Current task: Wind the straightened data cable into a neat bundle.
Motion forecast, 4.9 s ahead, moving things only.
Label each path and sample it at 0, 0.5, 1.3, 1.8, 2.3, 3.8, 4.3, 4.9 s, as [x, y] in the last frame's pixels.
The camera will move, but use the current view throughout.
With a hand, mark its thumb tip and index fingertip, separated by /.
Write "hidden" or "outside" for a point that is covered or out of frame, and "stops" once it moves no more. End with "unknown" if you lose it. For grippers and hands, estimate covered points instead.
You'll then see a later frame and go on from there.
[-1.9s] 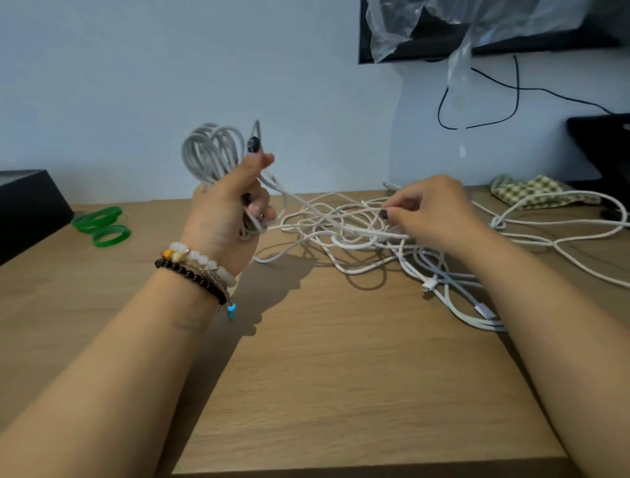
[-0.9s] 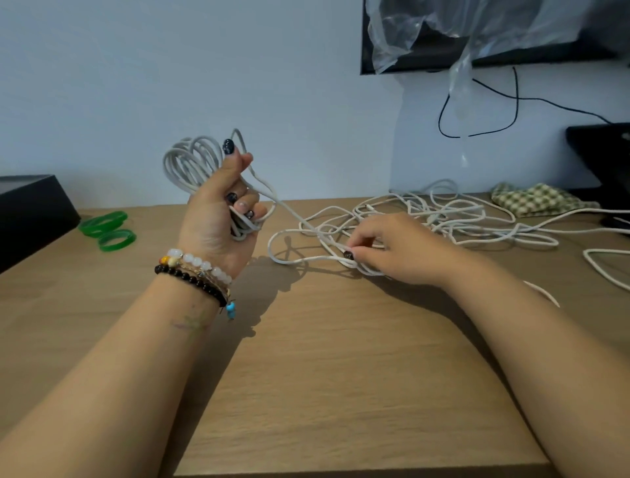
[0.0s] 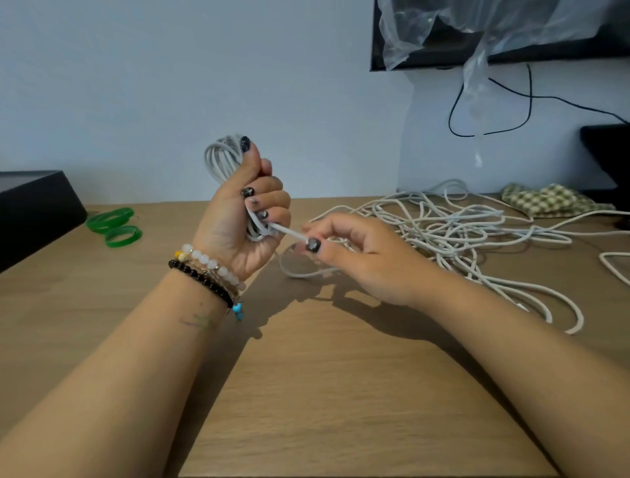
white data cable: [232, 169] [281, 184] [261, 173] [309, 205] [294, 193] [277, 192] [287, 189] [264, 186]
left hand: [253, 145]/[267, 168] [307, 187]/[304, 209] [290, 164]/[296, 179] [342, 219]/[361, 226] [326, 198]/[345, 203] [326, 195]/[308, 204] [324, 187]/[329, 211] [296, 171]/[302, 182]
right hand: [310, 247]/[305, 257] [346, 235]/[357, 252] [373, 192]/[367, 201] [415, 153]/[403, 162] [368, 200]/[363, 214] [347, 221]/[337, 242] [337, 229]/[328, 250] [321, 257]/[313, 280]

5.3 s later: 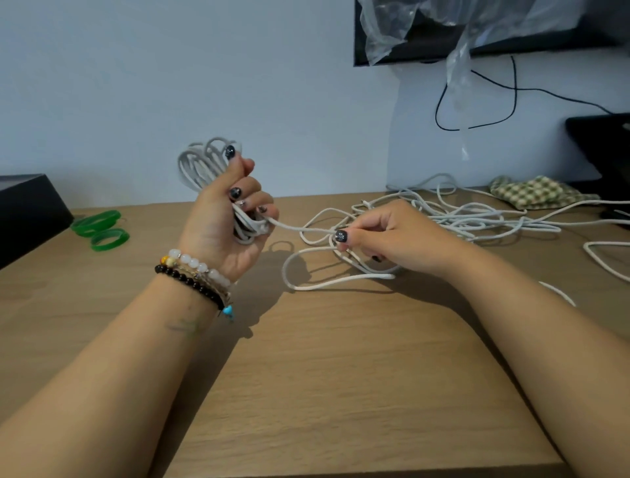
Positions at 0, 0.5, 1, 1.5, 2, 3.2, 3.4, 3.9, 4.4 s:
white data cable: [212, 172] [281, 192] [291, 199] [298, 201] [310, 217] [343, 229] [340, 225] [241, 179] [274, 192]
left hand: [239, 153]/[248, 168] [312, 202]/[310, 213] [314, 204]/[327, 221] [327, 193]/[329, 226] [345, 263]/[327, 251] [348, 241]/[339, 224] [340, 240]/[343, 241] [261, 165]/[266, 192] [315, 190]/[325, 193]
right hand: [341, 235]/[336, 251] [345, 223]/[338, 225] [339, 217]/[328, 223] [345, 199]/[351, 197] [344, 209]/[339, 205] [324, 196]/[341, 215] [325, 181]/[344, 209] [364, 173]/[355, 191] [335, 209]/[335, 230]

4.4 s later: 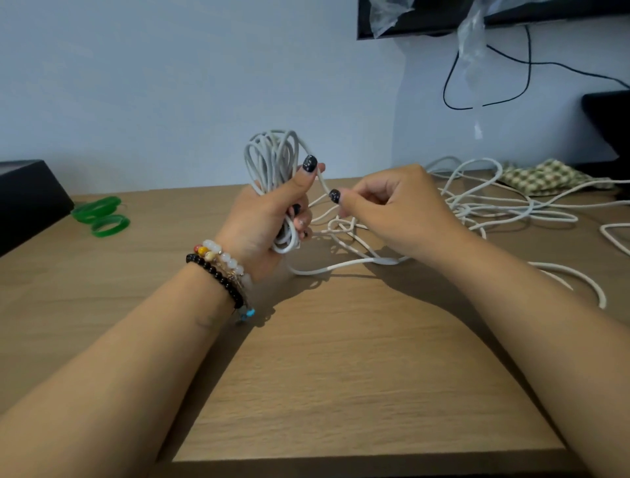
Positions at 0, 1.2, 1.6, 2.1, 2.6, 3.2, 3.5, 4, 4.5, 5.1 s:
white data cable: [274, 172] [210, 153] [215, 161] [291, 187] [314, 209] [306, 198] [311, 201] [222, 167] [289, 184] [260, 170]
left hand: [315, 169]/[327, 174] [237, 135]/[236, 157] [250, 138]/[248, 163] [339, 176]/[326, 205] [353, 249]/[345, 244] [342, 216]/[339, 225] [351, 218]/[342, 230] [257, 157]/[252, 169] [336, 188]/[320, 199] [293, 153]/[311, 184]
right hand: [337, 190]/[337, 212] [344, 198]/[348, 217] [350, 212]/[340, 219] [353, 179]/[340, 183] [361, 169]/[350, 165] [360, 171]/[357, 168] [357, 168]/[357, 165] [355, 179]/[344, 191] [337, 204]/[334, 218] [317, 218]/[315, 231]

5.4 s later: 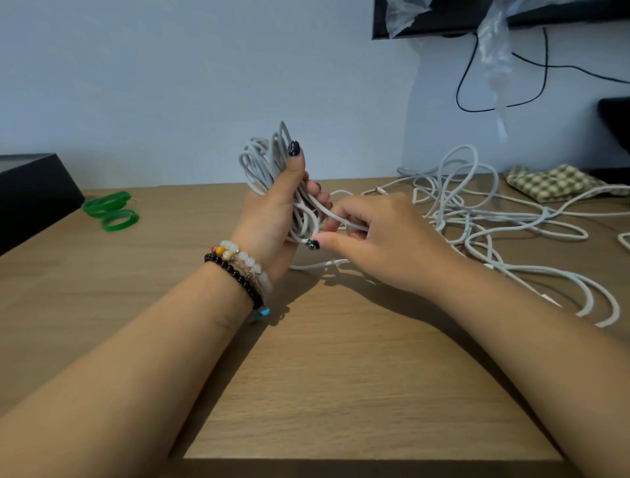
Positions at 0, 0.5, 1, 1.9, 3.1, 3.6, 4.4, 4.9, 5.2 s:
white data cable: [270, 169] [248, 163] [233, 147] [271, 166] [335, 216] [275, 168] [302, 184] [244, 161] [203, 153]
left hand: [304, 153]/[309, 179] [277, 141]/[283, 170] [260, 127]/[265, 157] [304, 157]/[299, 181] [382, 250]/[362, 251] [308, 153]/[316, 173] [338, 192]/[349, 203] [273, 145]/[289, 166] [227, 125]/[237, 155]
right hand: [314, 235]/[329, 237] [308, 222]/[327, 240] [357, 204]/[352, 209] [352, 190]/[362, 194] [396, 132]/[380, 149] [365, 182]/[343, 195] [345, 219]/[353, 243] [341, 206]/[334, 235] [349, 207]/[344, 233]

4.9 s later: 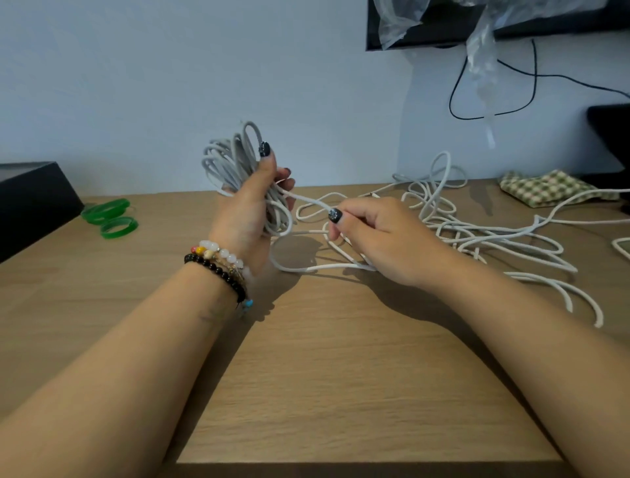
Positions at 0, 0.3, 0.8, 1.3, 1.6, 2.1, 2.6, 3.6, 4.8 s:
white data cable: [241, 169] [202, 162] [257, 171] [299, 195] [307, 204] [234, 169] [246, 173] [301, 201] [304, 203]
left hand: [270, 154]/[285, 174] [225, 135]/[235, 163] [294, 162]/[286, 183] [329, 191]/[330, 219] [344, 211]/[346, 227] [275, 162]/[269, 176] [294, 186]/[279, 178] [332, 228]/[329, 216] [342, 235]/[341, 219]
right hand: [337, 213]/[330, 242] [344, 214]/[340, 239] [341, 224]/[337, 224] [335, 219]/[328, 216] [343, 216]/[341, 211] [386, 201]/[384, 200] [393, 180]/[402, 196] [356, 242]/[343, 232] [356, 213]/[340, 200]

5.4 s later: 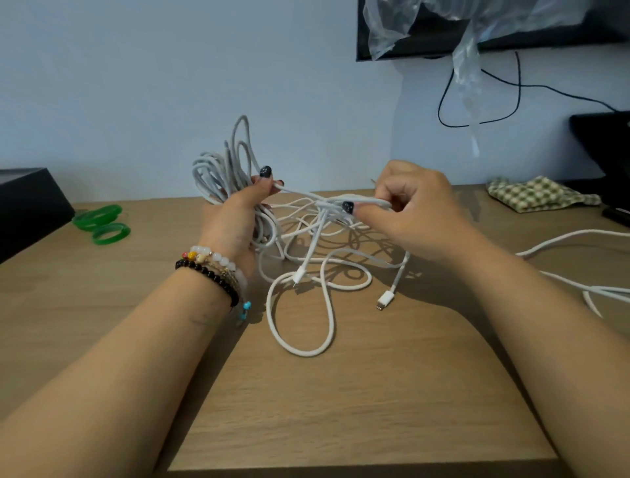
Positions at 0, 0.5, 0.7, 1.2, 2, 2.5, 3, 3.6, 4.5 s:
white data cable: [228, 179] [205, 189] [200, 189] [181, 189] [205, 185] [247, 188] [300, 210] [209, 181] [321, 207]
left hand: [271, 182]/[281, 190] [249, 184]/[253, 195] [242, 181]/[248, 188] [224, 176]/[222, 192] [249, 179]/[241, 188] [287, 201]/[275, 202] [333, 226]/[332, 215] [242, 179]/[253, 183] [357, 227]/[360, 202]
right hand: [353, 207]/[381, 219] [400, 153]/[418, 187] [429, 138]/[438, 177] [482, 153]/[488, 182] [347, 250]/[329, 243] [383, 201]/[384, 221] [336, 230]/[334, 224] [397, 213]/[384, 213] [394, 136]/[391, 131]

